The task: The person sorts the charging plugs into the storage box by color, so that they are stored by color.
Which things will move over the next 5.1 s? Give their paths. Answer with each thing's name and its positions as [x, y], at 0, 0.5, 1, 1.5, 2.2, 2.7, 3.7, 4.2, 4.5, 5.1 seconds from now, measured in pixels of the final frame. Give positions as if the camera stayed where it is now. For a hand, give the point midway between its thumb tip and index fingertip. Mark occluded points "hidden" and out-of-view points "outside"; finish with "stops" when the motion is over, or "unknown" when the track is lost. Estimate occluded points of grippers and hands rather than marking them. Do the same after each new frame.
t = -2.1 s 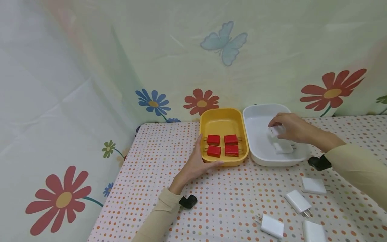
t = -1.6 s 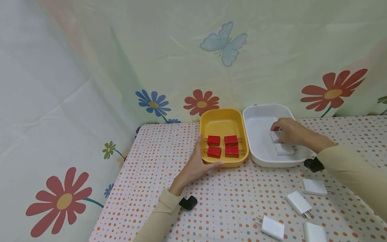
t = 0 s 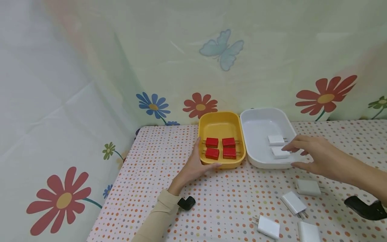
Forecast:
white charging plug: [308, 187] [308, 187] [308, 186] [309, 186] [307, 187] [312, 170] [272, 127] stops
right hand: [295, 160] [318, 187] [311, 188] [311, 188] [311, 188] [316, 172] [279, 127] [277, 128] unknown

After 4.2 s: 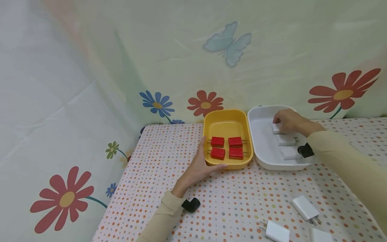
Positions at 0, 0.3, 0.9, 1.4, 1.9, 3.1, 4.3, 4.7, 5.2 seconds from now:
white charging plug: [278, 232] [278, 232] [278, 232] [278, 232] [278, 232] [284, 218] [268, 152] stops

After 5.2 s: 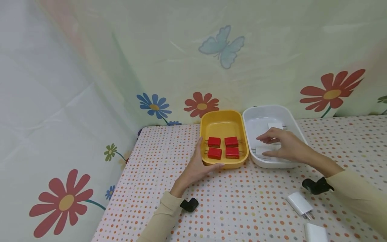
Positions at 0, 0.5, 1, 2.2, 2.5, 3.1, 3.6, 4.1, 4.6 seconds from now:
white charging plug: [299, 203] [299, 203] [300, 203] [298, 177] [279, 144] [259, 135] [257, 137] stops
right hand: [269, 148] [299, 180] [307, 206] [307, 180] [288, 147] [267, 136] [266, 137] [266, 140] [267, 135]

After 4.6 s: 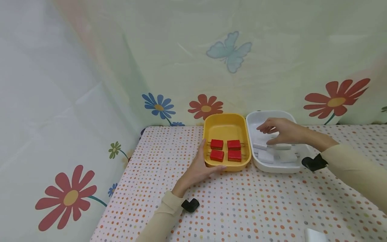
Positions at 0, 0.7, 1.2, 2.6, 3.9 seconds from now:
white charging plug: [316, 236] [316, 236] [316, 236] [302, 231] [262, 131]
right hand: [270, 139] [314, 213] [322, 236] [307, 234] [269, 131]

